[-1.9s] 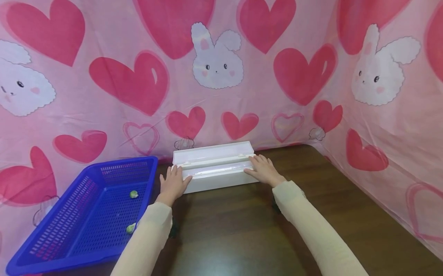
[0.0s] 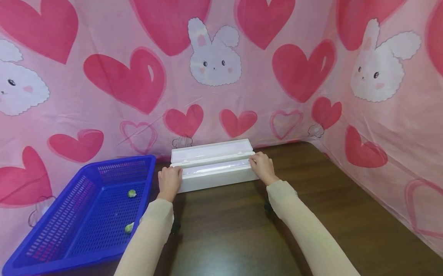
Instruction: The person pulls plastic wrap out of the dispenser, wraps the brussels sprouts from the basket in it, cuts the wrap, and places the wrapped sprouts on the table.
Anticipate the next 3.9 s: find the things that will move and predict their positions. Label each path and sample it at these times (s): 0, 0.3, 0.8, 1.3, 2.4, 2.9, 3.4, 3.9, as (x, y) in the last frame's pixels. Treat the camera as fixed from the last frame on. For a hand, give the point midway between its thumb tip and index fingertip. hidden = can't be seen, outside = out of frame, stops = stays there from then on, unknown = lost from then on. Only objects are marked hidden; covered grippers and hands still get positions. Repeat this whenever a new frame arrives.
left hand: (179, 171) (179, 169) (181, 170) (176, 169) (182, 169) (180, 171) (178, 168) (175, 163)
right hand: (250, 161) (250, 163) (250, 163) (249, 159) (249, 160) (249, 160) (250, 158) (252, 152)

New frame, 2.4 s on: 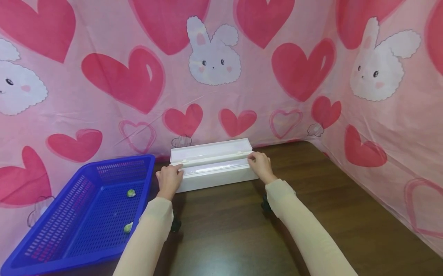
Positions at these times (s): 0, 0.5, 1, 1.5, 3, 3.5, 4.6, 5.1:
left hand: (181, 169) (179, 171) (177, 167) (174, 162) (165, 153) (161, 153) (154, 165) (152, 183)
right hand: (249, 160) (249, 160) (250, 157) (252, 151) (255, 141) (256, 140) (265, 153) (270, 168)

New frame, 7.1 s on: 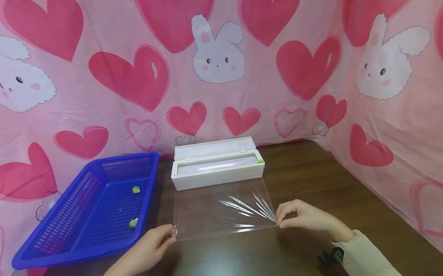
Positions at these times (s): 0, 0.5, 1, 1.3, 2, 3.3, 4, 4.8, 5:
clear plastic wrap: (222, 202) (223, 207) (224, 210) (224, 210) (223, 209) (223, 211) stops
left hand: (173, 244) (181, 252) (185, 252) (186, 245) (188, 241) (184, 234) (185, 232) (134, 193) (128, 193)
right hand: (281, 229) (276, 238) (270, 232) (271, 233) (269, 232) (270, 226) stops

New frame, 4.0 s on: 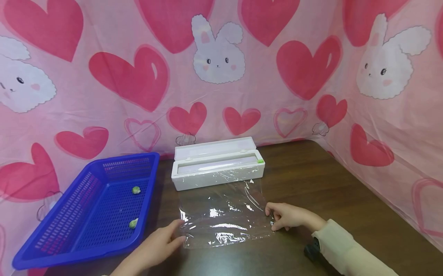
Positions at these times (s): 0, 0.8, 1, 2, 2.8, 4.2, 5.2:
brussels sprout: (134, 224) (134, 224) (134, 224) (134, 224) (134, 224) (129, 199) (173, 192)
left hand: (185, 233) (134, 193) (128, 193) (123, 169) (131, 208) (129, 200) (175, 196)

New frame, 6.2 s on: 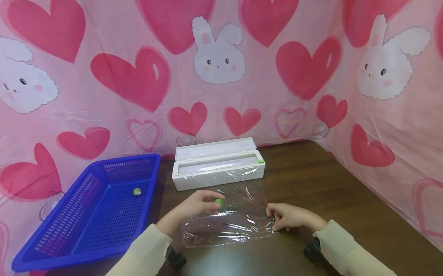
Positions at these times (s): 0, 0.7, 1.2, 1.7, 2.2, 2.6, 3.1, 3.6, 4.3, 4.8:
clear plastic wrap: (224, 213) (224, 213) (224, 213) (224, 213) (224, 213) (224, 212) (225, 211) (224, 209) (224, 205) (223, 202)
brussels sprout: (219, 203) (229, 217) stops
left hand: (222, 205) (233, 221) (235, 223) (218, 221) (199, 235) (189, 248) (186, 248) (186, 244) (185, 233) (184, 226)
right hand: (271, 226) (272, 225) (272, 226) (273, 225) (271, 227) (274, 235) (277, 235) (276, 232) (274, 220) (271, 211)

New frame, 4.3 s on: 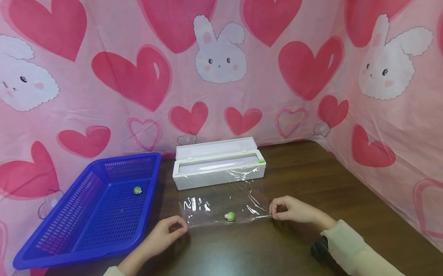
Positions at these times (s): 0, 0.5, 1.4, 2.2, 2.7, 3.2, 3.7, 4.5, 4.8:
clear plastic wrap: (224, 204) (224, 202) (224, 203) (224, 203) (224, 203) (224, 202) (223, 198) stops
brussels sprout: (230, 217) (230, 217) (230, 217) (230, 217) (230, 217) (230, 217) (229, 212) (229, 209) (229, 207)
left hand: (186, 232) (184, 225) (188, 220) (191, 228) (190, 228) (206, 220) (226, 220) (226, 215) (224, 211)
right hand: (275, 219) (271, 211) (266, 206) (265, 210) (265, 212) (251, 209) (232, 216) (230, 213) (229, 209)

